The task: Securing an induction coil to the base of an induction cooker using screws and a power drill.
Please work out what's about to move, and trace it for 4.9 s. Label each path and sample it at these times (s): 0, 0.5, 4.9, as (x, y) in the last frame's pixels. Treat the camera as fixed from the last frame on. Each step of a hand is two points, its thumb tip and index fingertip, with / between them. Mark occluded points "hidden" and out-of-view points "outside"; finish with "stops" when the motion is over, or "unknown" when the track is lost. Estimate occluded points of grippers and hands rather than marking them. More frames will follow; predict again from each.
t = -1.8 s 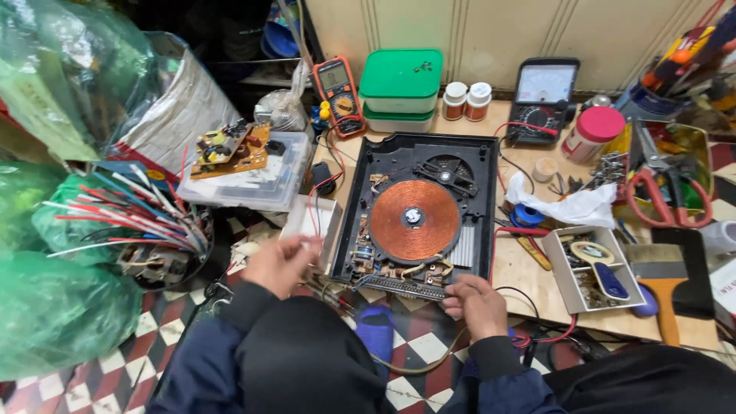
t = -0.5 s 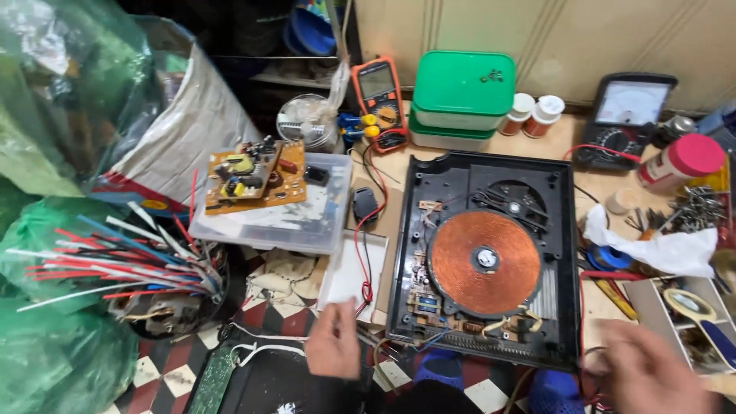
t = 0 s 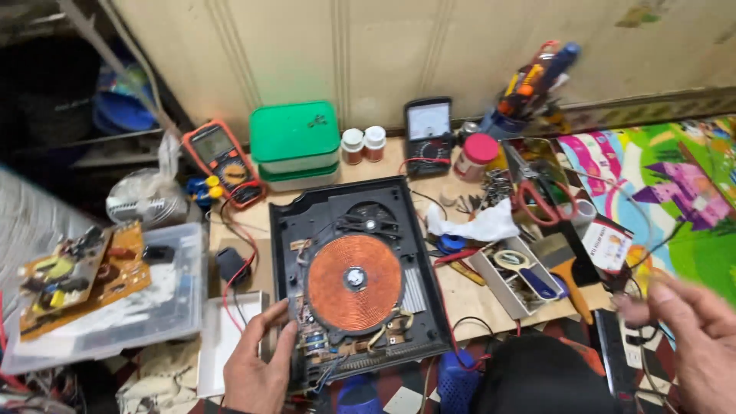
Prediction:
left hand: (294, 327)/(286, 303) (238, 362)/(253, 341) (449, 360)/(452, 357)
right hand: (657, 286)/(649, 275) (640, 361)/(622, 373) unknown

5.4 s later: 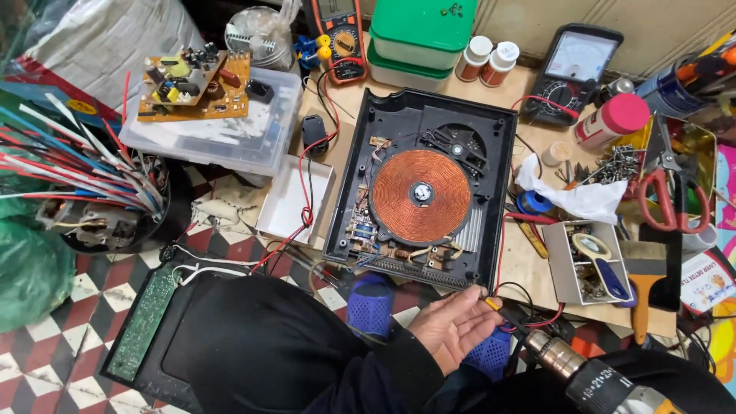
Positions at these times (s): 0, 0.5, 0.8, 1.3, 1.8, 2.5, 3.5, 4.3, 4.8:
yellow and black cordless drill: hidden (598, 370) (585, 355) (549, 324) (542, 302) (555, 297) (548, 287) (546, 274) (540, 275)
left hand: (474, 289)/(482, 293) (463, 273)/(470, 276) (443, 268)/(449, 270) (452, 278)/(437, 263) (458, 280)/(437, 264) (452, 272)/(441, 265) (448, 264)/(444, 259) (453, 263)/(447, 260) (452, 262)/(453, 260)

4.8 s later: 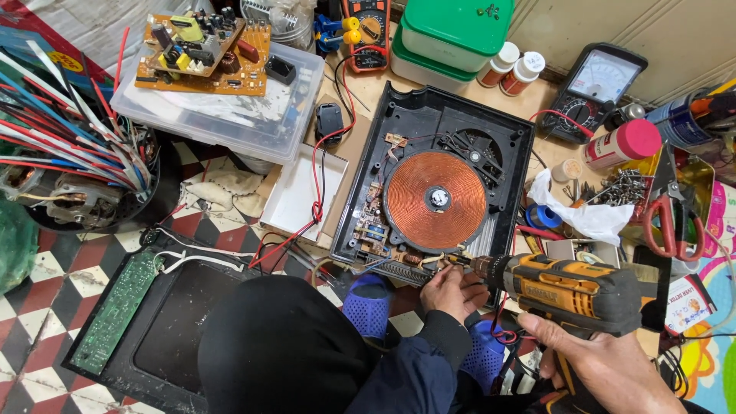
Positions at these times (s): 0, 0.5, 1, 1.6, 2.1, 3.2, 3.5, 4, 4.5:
yellow and black cordless drill: (568, 293) (556, 287) (561, 273) (550, 268) (537, 264) (531, 262) (526, 261) (525, 259) (506, 255)
left hand: (458, 269)/(458, 265) (463, 270)/(468, 270) (468, 282)/(467, 276) (423, 281)/(415, 262) (427, 274)/(422, 267) stops
right hand: (522, 316)/(528, 347) (510, 309)/(519, 331) (518, 307)/(553, 351) (514, 301)/(511, 269) (513, 306)/(511, 285) (516, 302)/(508, 274) (515, 302)/(512, 280) (514, 298)/(508, 276) (512, 294)/(505, 257)

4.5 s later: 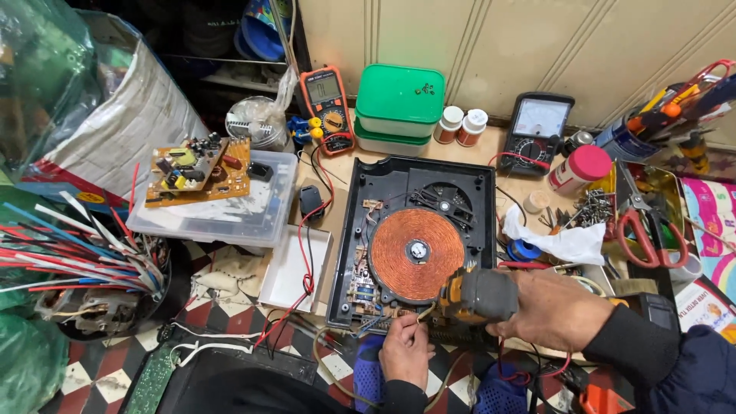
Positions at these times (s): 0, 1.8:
yellow and black cordless drill: (477, 297) (646, 221)
left hand: (421, 327)/(420, 323) (395, 319)/(416, 318)
right hand: (489, 333)/(479, 298) (591, 254)/(588, 235)

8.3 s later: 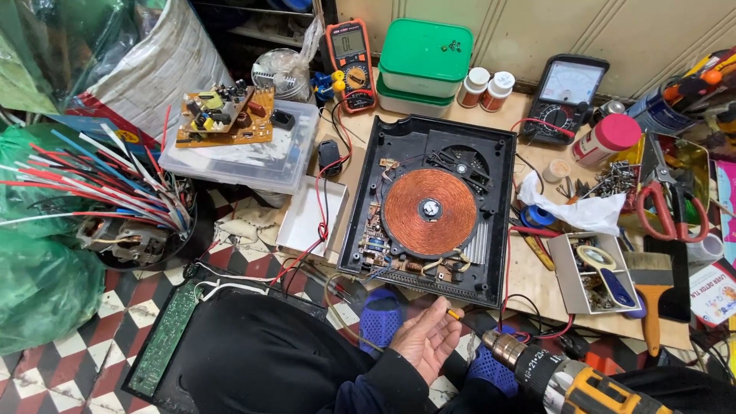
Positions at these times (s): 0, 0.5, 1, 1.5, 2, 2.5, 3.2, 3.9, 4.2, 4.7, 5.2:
yellow and black cordless drill: hidden hidden (601, 360) (581, 348) (565, 333) (548, 323) (510, 278) (504, 277) (499, 278) (497, 279) (493, 301)
left hand: (442, 300)/(451, 306) (443, 289)/(458, 292) (433, 288)/(417, 276) (427, 281)/(420, 277) (426, 279)/(420, 278) (426, 279)/(421, 279) (428, 281)/(422, 280) (428, 286)/(420, 283) stops

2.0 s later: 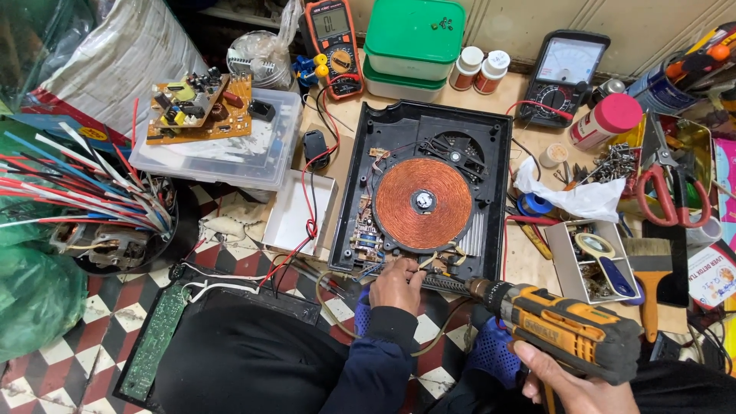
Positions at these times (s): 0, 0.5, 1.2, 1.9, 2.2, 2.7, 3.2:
yellow and black cordless drill: (568, 330) (551, 320) (511, 276) (504, 275) (499, 275) (497, 276) (492, 298)
right hand: (520, 345)/(517, 338) (507, 331)/(508, 321) (487, 310)/(475, 274) (490, 311)/(477, 287) (488, 311)/(475, 287) (496, 310)/(487, 263) (516, 316)/(468, 247)

